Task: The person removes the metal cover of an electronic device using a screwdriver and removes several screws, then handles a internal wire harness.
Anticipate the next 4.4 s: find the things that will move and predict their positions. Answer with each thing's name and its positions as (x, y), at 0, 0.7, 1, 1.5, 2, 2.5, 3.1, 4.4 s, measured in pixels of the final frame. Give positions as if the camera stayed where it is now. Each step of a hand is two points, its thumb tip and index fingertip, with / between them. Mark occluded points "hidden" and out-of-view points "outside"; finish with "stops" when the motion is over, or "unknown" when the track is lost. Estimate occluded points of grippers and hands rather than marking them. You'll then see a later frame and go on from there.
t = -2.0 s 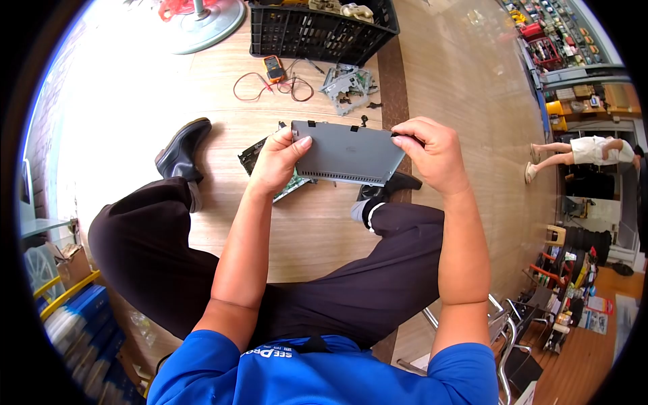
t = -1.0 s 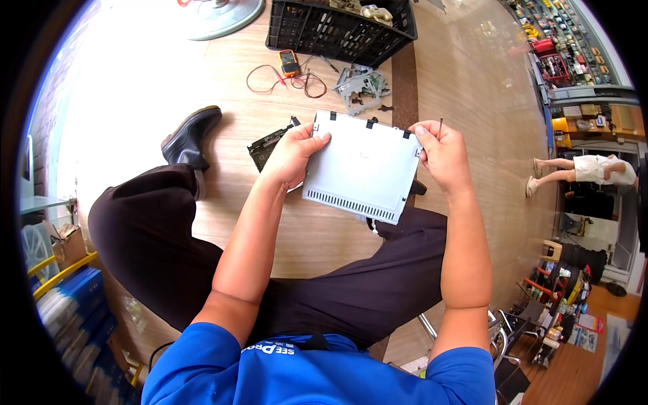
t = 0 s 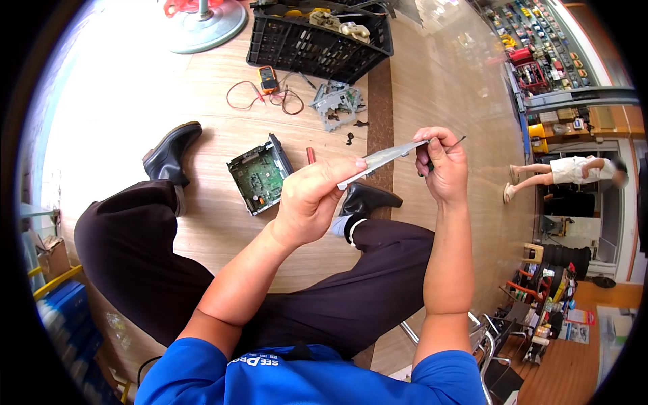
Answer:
silver vented metal cover plate: (382, 159) (367, 161) (367, 161) (364, 160) (359, 160) (351, 153) (367, 155) (357, 182)
small green-handled screwdriver: (438, 159) (438, 164) (437, 167) (434, 168) (419, 177) (413, 176) (421, 162) hidden
small piece of black tape: (405, 142) (418, 144) (424, 145) (420, 146) hidden hidden (405, 134) (398, 143)
left hand: (342, 180)/(359, 165) (355, 196)/(373, 185) (356, 198)/(373, 184) (356, 197)/(372, 183) (350, 194)/(368, 184) (349, 190)/(363, 177) (338, 173)/(344, 163) (325, 158)/(331, 150)
right hand: (435, 137)/(426, 137) (428, 140)/(422, 149) (432, 139)/(420, 145) (427, 141)/(418, 146) (405, 149)/(401, 166) (398, 153)/(391, 165) (402, 143)/(398, 151) (404, 144)/(405, 142)

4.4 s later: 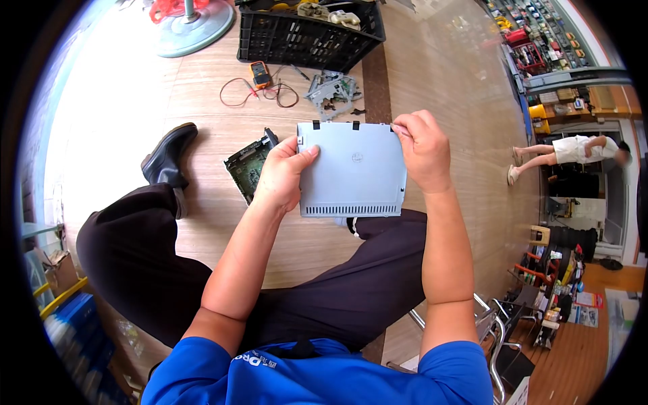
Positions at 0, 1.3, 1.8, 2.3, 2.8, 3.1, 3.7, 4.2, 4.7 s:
silver vented metal cover plate: (352, 169) (348, 168) (349, 158) (330, 141) (335, 145) (339, 156) (335, 163) stops
small green-handled screwdriver: hidden (442, 128) (390, 143) (389, 153) hidden hidden hidden hidden hidden
small piece of black tape: (316, 125) (309, 124) (361, 141) (356, 158) (355, 158) (347, 151) (338, 142) (337, 142) (323, 134)
small piece of black tape: (393, 127) (413, 121) hidden hidden hidden hidden hidden hidden hidden
left hand: (318, 147)/(324, 139) (310, 144)/(318, 139) (331, 163)/(336, 151) (323, 163)/(339, 150) (325, 164)/(341, 152) (330, 160)/(336, 149) (327, 159)/(327, 147) (328, 159)/(330, 150) (320, 156)/(323, 152)
right hand: (399, 127)/(399, 125) (419, 122)/(416, 123) (373, 142)/(361, 133) (364, 160)/(356, 152) (363, 158)/(362, 153) (358, 152)/(357, 147) (350, 147)/(348, 138) (348, 143)/(347, 139) (333, 161)/(333, 156)

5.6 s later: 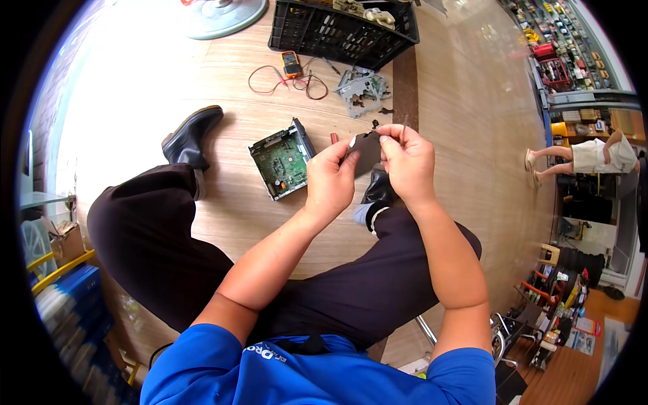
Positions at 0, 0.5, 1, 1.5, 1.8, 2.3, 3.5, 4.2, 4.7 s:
silver vented metal cover plate: (366, 154) (357, 125) (358, 126) (366, 130) (359, 157) (360, 169) (284, 166) (279, 168) (279, 168)
small green-handled screwdriver: (401, 137) (401, 160) (394, 160) (390, 163) (387, 161) (375, 138) (382, 129) (376, 74) (394, 67)
small piece of black tape: (367, 135) (368, 139) (371, 143) (369, 147) (366, 143) (362, 147) (365, 135) (363, 92) hidden
left hand: (354, 153)/(358, 143) (347, 151)/(359, 136) (346, 151)/(357, 134) (349, 152)/(360, 137) (353, 156)/(356, 143) (351, 153)/(353, 146) (259, 146)/(247, 144) (357, 92)/(356, 96) (339, 62)/(339, 70)
right hand: (384, 139)/(379, 133) (387, 134)/(382, 141) (380, 137)/(373, 143) (373, 143)/(370, 148) (368, 146)/(368, 152) (371, 147)/(371, 151) (377, 136)/(374, 134) (375, 97)/(371, 98) (390, 69)/(386, 59)

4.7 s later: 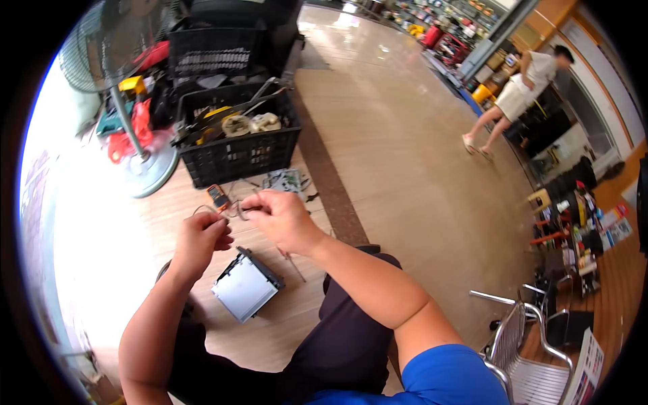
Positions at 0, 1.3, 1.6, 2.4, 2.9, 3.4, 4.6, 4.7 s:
small green-handled screwdriver: (253, 209) (266, 229) (267, 226) (262, 217) (262, 224) (262, 225) (301, 221) (305, 220)
left hand: (222, 220)/(227, 224) (231, 222)/(237, 227) (237, 225)/(245, 227) (236, 229)/(239, 238) (208, 213)/(211, 223) (226, 233)/(227, 225) unknown
right hand: (250, 213)/(245, 205) (242, 226)/(243, 223) (243, 225)/(245, 218) (243, 233)/(245, 224) (246, 232)/(250, 228) (255, 227)/(257, 225) (285, 219)/(286, 215) (276, 223)/(277, 220)

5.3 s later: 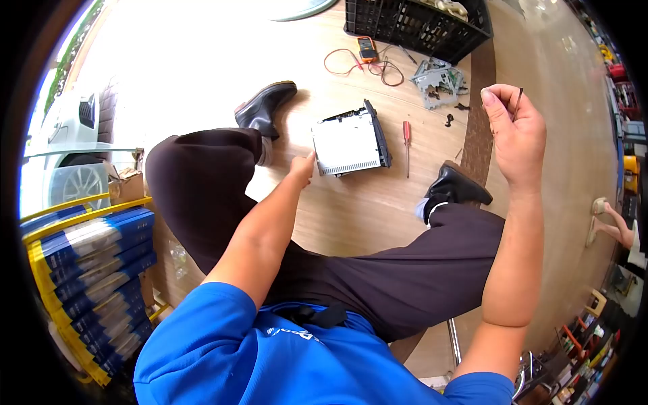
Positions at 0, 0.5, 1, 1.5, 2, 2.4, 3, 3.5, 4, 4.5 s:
silver vented metal cover plate: (346, 144) (344, 130) (407, 91) (370, 114) (317, 130) (341, 145) (346, 140) stops
small green-handled screwdriver: (517, 104) (499, 112) (448, 131) (426, 120) (466, 105) (460, 103) (455, 109) (452, 109) (445, 112) (442, 113)
left hand: (315, 156)/(312, 163) (321, 128)/(316, 121) (381, 108)/(402, 98) (333, 92)/(348, 95) (299, 122)/(299, 122) (320, 138)/(322, 137) (328, 132)/(330, 131) stops
right hand: (487, 93)/(486, 97) (474, 106)/(475, 110) (442, 80)/(426, 90) (400, 123)/(398, 126) (439, 107)/(445, 98) (436, 107)/(443, 96) (433, 116)/(441, 102) (430, 116)/(436, 103) (424, 117)/(431, 106) (423, 119)/(429, 108)

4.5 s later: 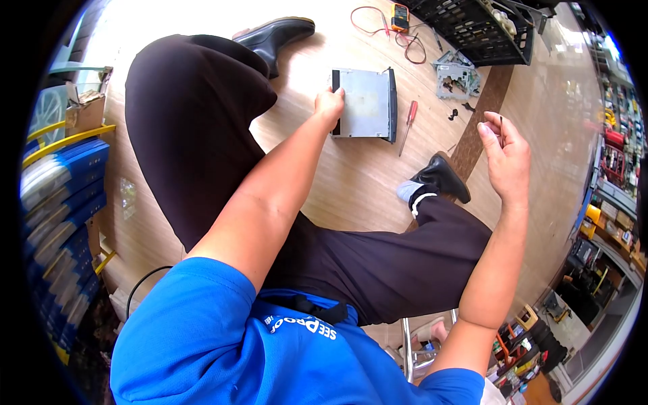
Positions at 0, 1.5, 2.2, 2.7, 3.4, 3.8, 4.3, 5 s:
left hand: (341, 90)/(340, 90) (338, 99)/(332, 96) (351, 106)/(336, 98) (353, 106)/(336, 99) (350, 105)/(336, 97) (349, 103)/(337, 95) stops
right hand: (482, 126)/(487, 117) (397, 141)/(407, 136) (392, 141)/(398, 127) stops

